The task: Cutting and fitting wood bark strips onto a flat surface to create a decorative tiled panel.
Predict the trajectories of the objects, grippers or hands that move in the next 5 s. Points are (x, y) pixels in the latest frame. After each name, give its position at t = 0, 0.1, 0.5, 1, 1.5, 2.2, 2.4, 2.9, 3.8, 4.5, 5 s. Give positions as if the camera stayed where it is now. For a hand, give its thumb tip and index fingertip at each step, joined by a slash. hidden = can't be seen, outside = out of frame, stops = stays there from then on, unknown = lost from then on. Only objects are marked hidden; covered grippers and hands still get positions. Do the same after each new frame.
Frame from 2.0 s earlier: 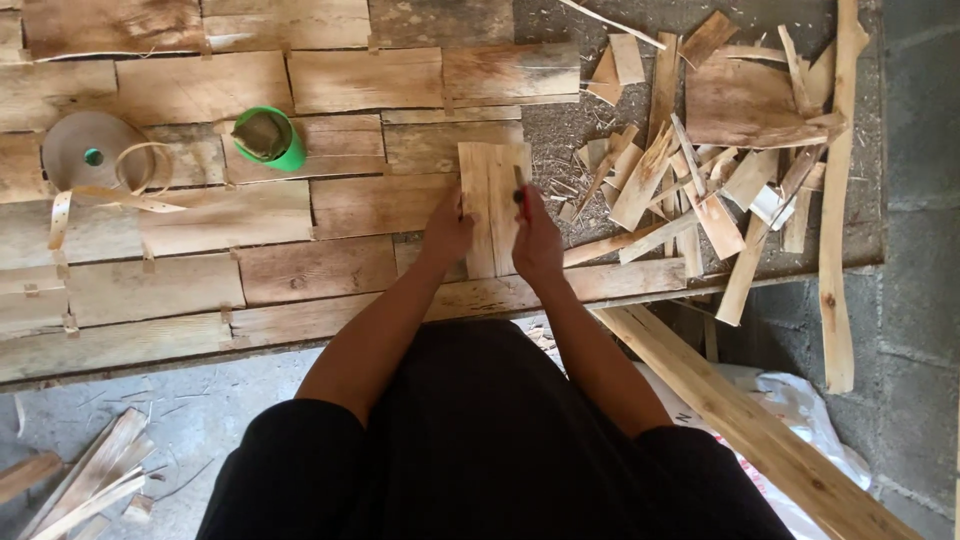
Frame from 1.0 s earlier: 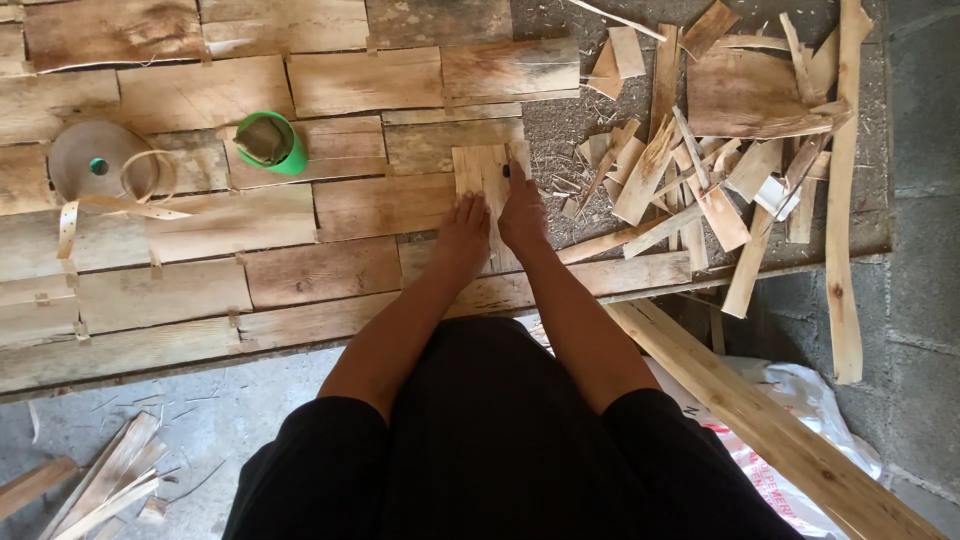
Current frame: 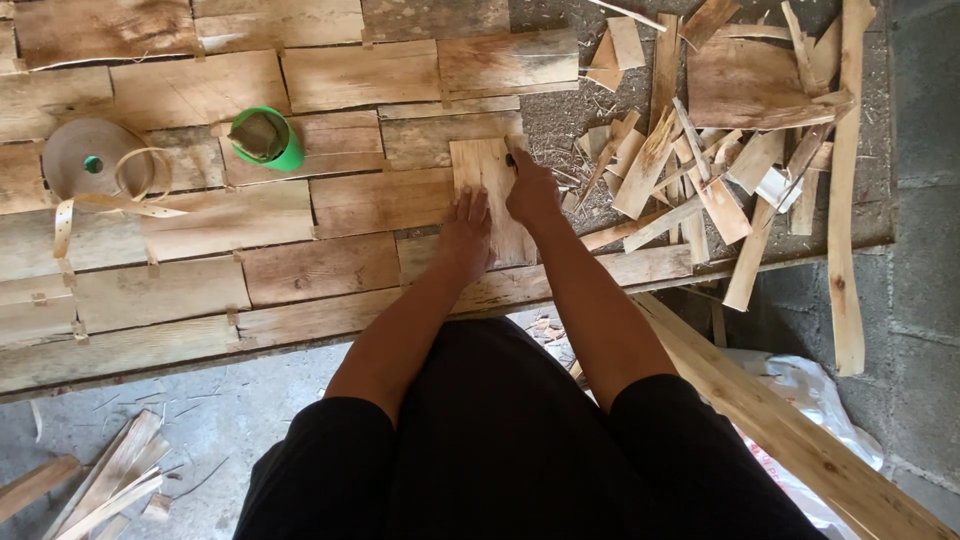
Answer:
red utility knife: (510, 159) (511, 160) (509, 162) (509, 167) (511, 174) (512, 178) (513, 180) (513, 190) (513, 219) (514, 244) (514, 260)
right hand: (518, 189)/(515, 149) (518, 185)/(514, 148) (517, 188)/(513, 149) (517, 194)/(514, 157) (518, 199)/(515, 165) (519, 203)/(517, 171) (519, 203)/(516, 174) (518, 217)/(516, 186) (520, 244)/(518, 212) (518, 268)/(518, 239) (521, 284)/(519, 255)

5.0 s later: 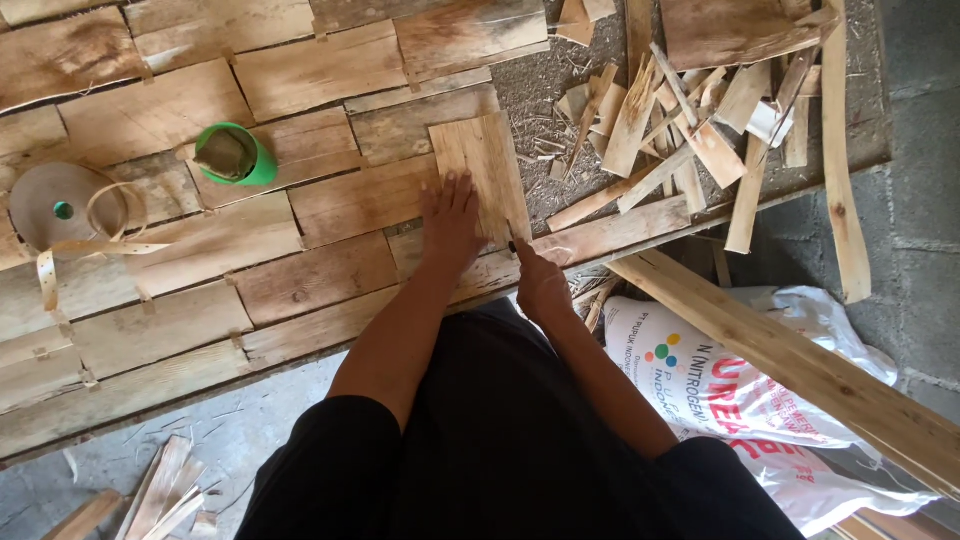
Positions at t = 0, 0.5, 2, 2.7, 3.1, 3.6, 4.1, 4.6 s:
red utility knife: (513, 246) (519, 264) (543, 210) (604, 173) (611, 163) (519, 186) (546, 176) (591, 178)
wide pale wood piece with a crack: (473, 185) (470, 185) (477, 189) (479, 189) (482, 188) (474, 194) (409, 144) (400, 152)
narrow pale wood strip: hidden (510, 177) (520, 175) (607, 133) (649, 127) stops
left hand: (490, 244)/(473, 186) (485, 244)/(472, 187) (463, 231)/(445, 215) (471, 219)/(459, 221) (462, 219)/(454, 221) (480, 219)/(469, 217) (420, 189)/(412, 181) (410, 202)/(407, 194)
right hand: (523, 270)/(517, 240) (527, 285)/(522, 253) (524, 227)/(544, 217) (587, 184)/(594, 182) (602, 163)/(607, 161) (512, 200)/(515, 192) (546, 199)/(546, 186) (585, 195)/(590, 194)

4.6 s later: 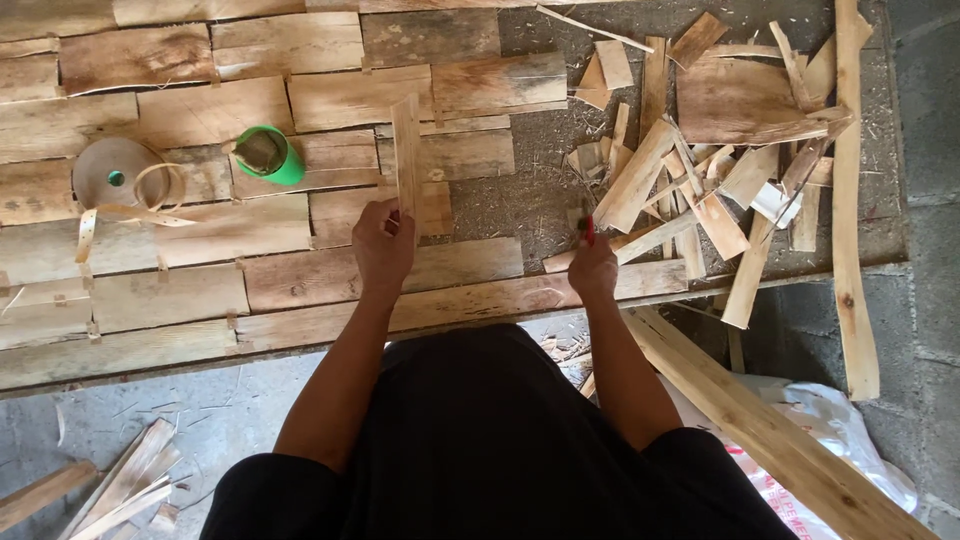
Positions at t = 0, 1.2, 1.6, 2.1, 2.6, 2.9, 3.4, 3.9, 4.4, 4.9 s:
red utility knife: (588, 226) (597, 201) (574, 226) (571, 216) (570, 202) (573, 204) (593, 194) (587, 193) (579, 192) (578, 192)
wide pale wood piece with a crack: (406, 168) (417, 163) (425, 161) (456, 161) (490, 215) (495, 217) (516, 199) stops
left hand: (409, 213)/(408, 206) (409, 219)/(411, 206) (412, 216)/(412, 203) (431, 218)/(431, 206) (473, 253)/(476, 242) (434, 235)/(433, 234) (439, 222)/(442, 220) (450, 237)/(453, 214) stops
right hand: (581, 241)/(587, 241) (595, 228)/(594, 198) (581, 240)/(584, 237) (572, 230)/(578, 228) (548, 209)/(556, 214) (554, 217)/(562, 217) (571, 207)/(577, 205) stops

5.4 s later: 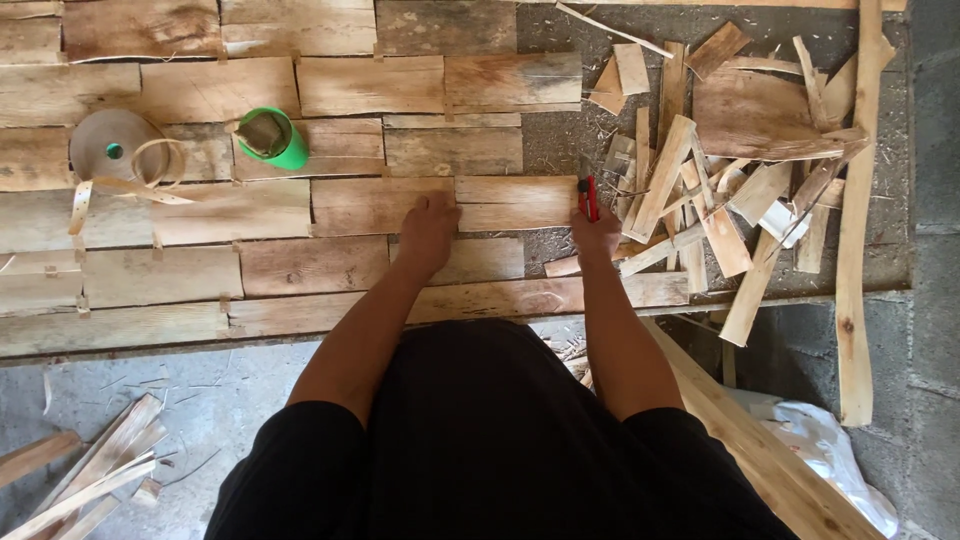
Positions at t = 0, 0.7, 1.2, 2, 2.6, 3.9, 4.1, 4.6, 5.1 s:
red utility knife: (590, 198) (589, 198) (592, 199) (589, 202) (599, 199) (579, 262) (564, 261) (587, 204) (595, 193)
left hand: (446, 229)/(456, 210) (445, 235)/(455, 206) (442, 238)/(457, 215) (445, 241)/(459, 221) (434, 244)/(444, 229) (412, 297)/(417, 283) (414, 296)/(417, 283) (457, 257)/(459, 238) (464, 260)/(465, 230)
right hand: (573, 209)/(581, 207) (573, 208)/(580, 211) (574, 211)/(584, 207) (573, 212)/(583, 211) (579, 206)/(588, 217) (575, 266)/(579, 264) (560, 265)/(566, 257) (580, 209)/(588, 210) (577, 202)/(590, 205)

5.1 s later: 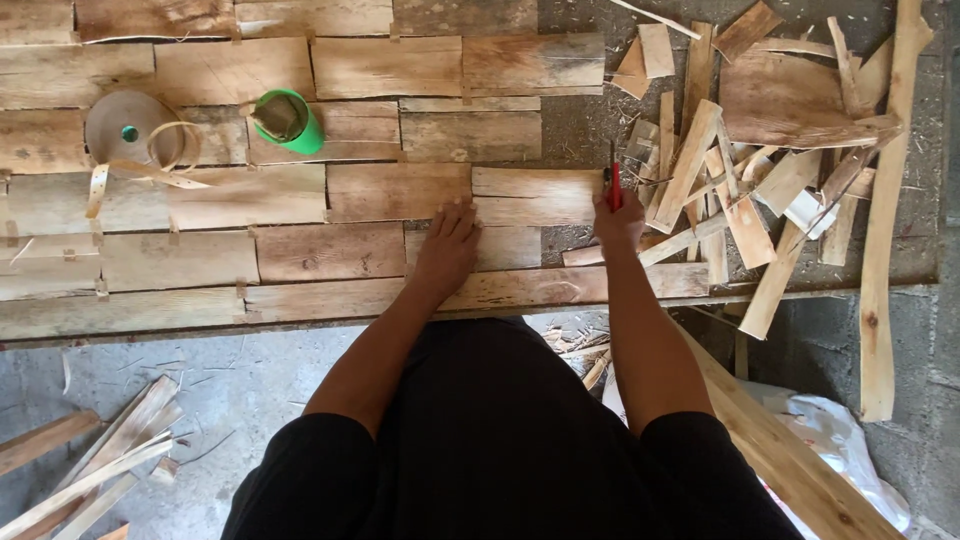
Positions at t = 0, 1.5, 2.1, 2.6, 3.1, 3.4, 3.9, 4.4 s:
red utility knife: (614, 186) (634, 201) (578, 256) (555, 201) (536, 161) (536, 159) (537, 151) (536, 163)
wide pale wood piece with a crack: (535, 197) (553, 173) (510, 195) stops
left hand: (477, 254)/(479, 224) (481, 243)/(479, 222) (492, 237)/(481, 222) (512, 233)/(519, 200) (509, 229)/(524, 174) stops
right hand: (595, 195)/(608, 198) (608, 210)/(613, 211) (556, 258)/(553, 263) (550, 215)/(568, 184) (537, 184)/(545, 145) (537, 182)/(546, 143) (544, 178)/(543, 138) (543, 188)/(539, 150)

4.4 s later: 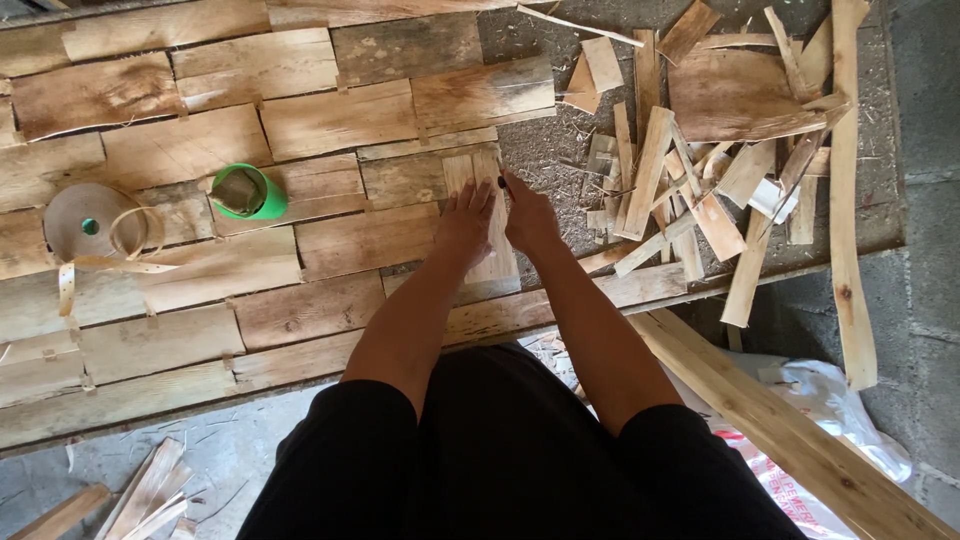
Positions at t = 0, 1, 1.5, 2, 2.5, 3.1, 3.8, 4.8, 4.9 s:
red utility knife: (504, 183) (510, 228) (523, 230) (505, 175) (501, 172) (502, 197) (514, 249) (572, 222) (578, 223)
right hand: (514, 207)/(505, 170) (522, 250)/(513, 216) (531, 255)/(523, 219) (513, 199)/(511, 159) (513, 204)/(506, 161) (512, 219)/(506, 184) (527, 276)/(518, 238) (560, 243)/(569, 200) (573, 241)/(599, 215)

